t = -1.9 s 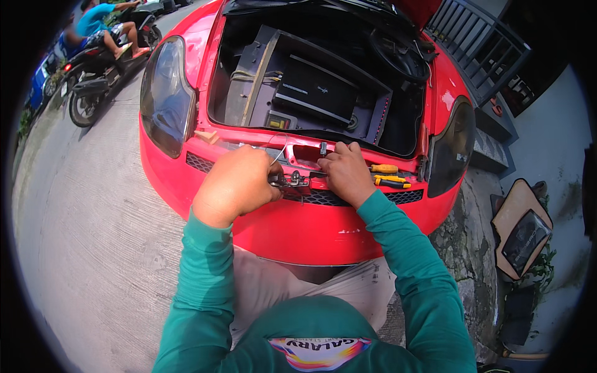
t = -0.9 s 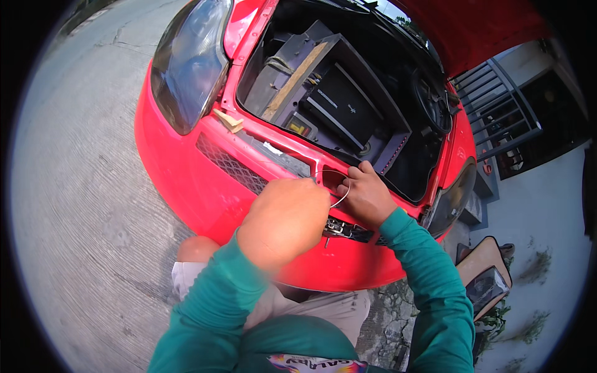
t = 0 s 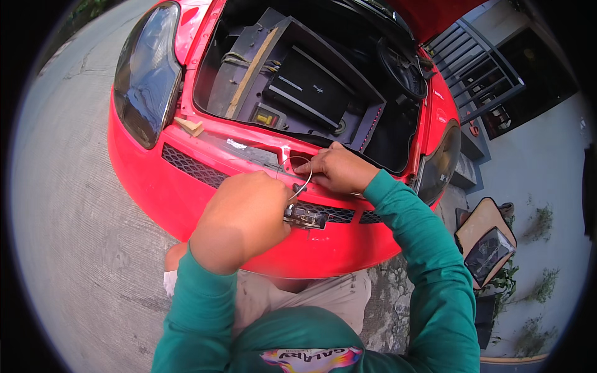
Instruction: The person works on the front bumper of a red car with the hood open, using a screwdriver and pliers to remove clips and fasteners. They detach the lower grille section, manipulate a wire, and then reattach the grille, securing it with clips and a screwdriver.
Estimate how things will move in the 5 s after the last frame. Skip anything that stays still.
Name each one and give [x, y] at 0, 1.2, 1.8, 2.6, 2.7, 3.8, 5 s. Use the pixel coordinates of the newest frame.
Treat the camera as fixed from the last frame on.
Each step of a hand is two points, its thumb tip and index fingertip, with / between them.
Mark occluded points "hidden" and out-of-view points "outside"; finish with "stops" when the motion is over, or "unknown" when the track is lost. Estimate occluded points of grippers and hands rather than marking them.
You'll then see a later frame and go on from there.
metal hood latch with release cable: [304, 217] [315, 215] [316, 216] [316, 218] [316, 218] [311, 215] [299, 215]
long thin dark wire: [287, 161] hidden hidden [300, 158] [300, 157] [304, 153] hidden
right hand: [318, 182]/[301, 173] [323, 175]/[329, 173] [324, 181]/[330, 179] [324, 186]/[324, 182] [323, 186]/[323, 183] [321, 172]/[320, 169] [329, 173]/[325, 172]

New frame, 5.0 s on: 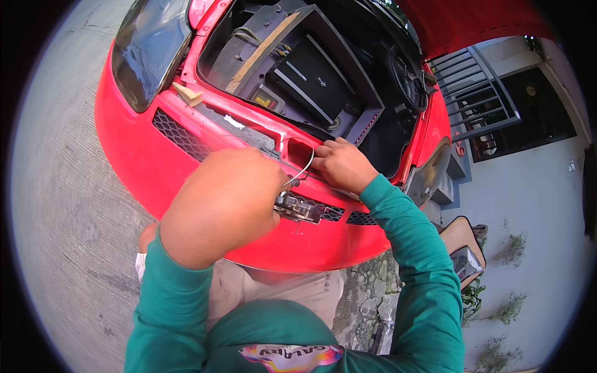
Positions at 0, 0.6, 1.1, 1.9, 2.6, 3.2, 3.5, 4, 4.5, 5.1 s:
metal hood latch with release cable: [298, 207] [305, 211] [310, 213] [315, 214] [314, 214] [308, 209] [303, 206] [300, 192] [319, 162] [310, 154]
long thin dark wire: hidden hidden [303, 140] [297, 147] [299, 147] [289, 145] [279, 144] [303, 127] [333, 138] [338, 138]
left hand: [263, 208]/[270, 192] [267, 205]/[268, 193] [273, 205]/[274, 192] [276, 210]/[275, 198] [277, 209]/[277, 196] [277, 205]/[278, 192] [276, 207]/[283, 192] [280, 196]/[290, 173] [304, 164]/[312, 147] [300, 154]/[297, 137]
right hand: [322, 168]/[318, 166] [321, 164]/[320, 159] [314, 162]/[313, 158] [308, 160]/[306, 153] [310, 161]/[308, 157] [313, 156]/[320, 140] [312, 158]/[303, 147] [319, 128]/[315, 127] [352, 129]/[349, 125] [356, 129]/[355, 123]

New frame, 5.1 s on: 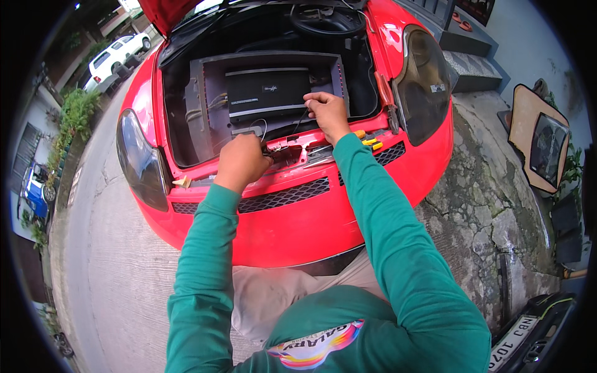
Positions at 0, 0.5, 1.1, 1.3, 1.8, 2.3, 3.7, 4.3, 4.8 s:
metal hood latch with release cable: [277, 155] [282, 155] [285, 149] [283, 150] [289, 151] [286, 154] [298, 142] [308, 138] [303, 140]
long thin dark wire: [300, 121] [300, 121] [299, 123] [298, 124] [294, 123] [300, 125] [260, 140] [228, 128] [253, 137]
left hand: [267, 162]/[259, 152] [271, 164]/[258, 159] [271, 157]/[261, 150] [274, 158]/[261, 153] [283, 163]/[270, 160] [277, 163]/[262, 155] [259, 123]/[259, 127] [176, 149]/[179, 138] [191, 162]/[201, 158]
right hand: [307, 102]/[303, 98] [306, 102]/[301, 99] [306, 105]/[303, 102] [303, 107]/[301, 105] [298, 109]/[296, 109] [309, 107]/[306, 106] [314, 141]/[312, 131] [317, 138]/[319, 128] [315, 139]/[317, 129]

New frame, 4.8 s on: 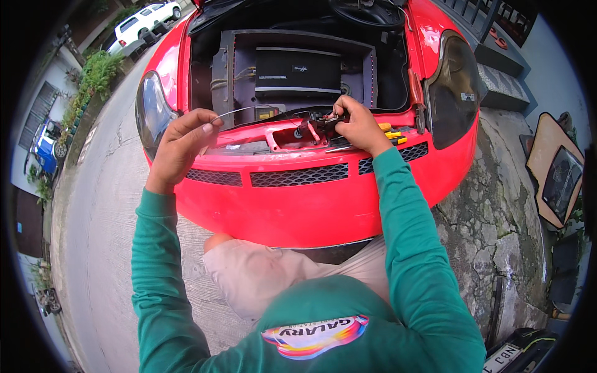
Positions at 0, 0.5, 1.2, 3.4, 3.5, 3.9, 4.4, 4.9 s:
metal hood latch with release cable: [325, 124] [318, 124] [310, 129] [318, 116] [331, 97] [375, 96] [350, 104] [350, 104]
long thin dark wire: [276, 112] [263, 116] [286, 116] hidden hidden [262, 161] [273, 156] [300, 138]
left hand: [209, 129]/[219, 125] [256, 116]/[260, 115] [273, 139]/[276, 138] unknown
right hand: [337, 125]/[341, 115] [333, 127]/[335, 116] [332, 131]/[333, 120] [327, 105]/[320, 94] [337, 83]/[326, 75] [385, 86]/[377, 82] [351, 126]/[350, 118] [344, 137]/[342, 128]

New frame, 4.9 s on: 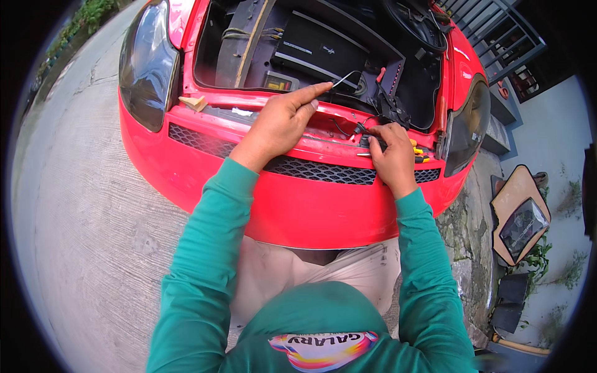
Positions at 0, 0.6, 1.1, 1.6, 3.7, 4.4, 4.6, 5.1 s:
long thin dark wire: [340, 128] [367, 101] [369, 96] [224, 88] [61, 247] [117, 278] [128, 280] [231, 306]
left hand: [316, 103]/[329, 85] [315, 117]/[327, 102] [307, 118]/[318, 104] [301, 116]/[308, 100] unknown
right hand: [373, 140]/[373, 130] [365, 132]/[364, 129] [370, 123]/[367, 119] [259, 112]/[253, 101] [502, 1]/outside [222, 263]/[207, 267] [238, 260]/[230, 265] [256, 287]/[252, 292]

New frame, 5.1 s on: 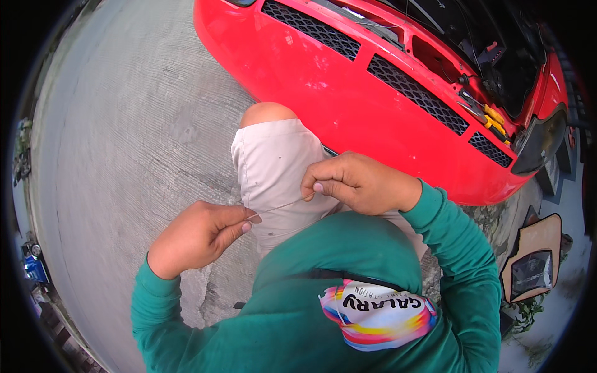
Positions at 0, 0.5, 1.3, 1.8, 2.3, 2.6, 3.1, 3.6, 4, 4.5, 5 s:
long thin dark wire: [278, 206] [282, 205] [300, 192] [313, 183] [241, 31] [249, 19] [247, 6] [249, 12] stops
left hand: [248, 225]/[254, 212] [248, 208]/[263, 202] [284, 202]/[299, 195] [267, 192]/[283, 183] [188, 52]/[200, 44] [198, 19]/[212, 14] [211, 0]/outside [208, 5]/outside [210, 10]/[217, 7] [215, 11]/[222, 10] [219, 13]/[226, 14]
right hand: [317, 191]/[308, 196] [318, 201]/[305, 200] [363, 84]/[351, 49] [344, 88]/[331, 50] [422, 73]/[422, 53] [421, 74]/[422, 58] [418, 71]/[421, 57] [417, 70]/[421, 55] [419, 68]/[424, 57] stops

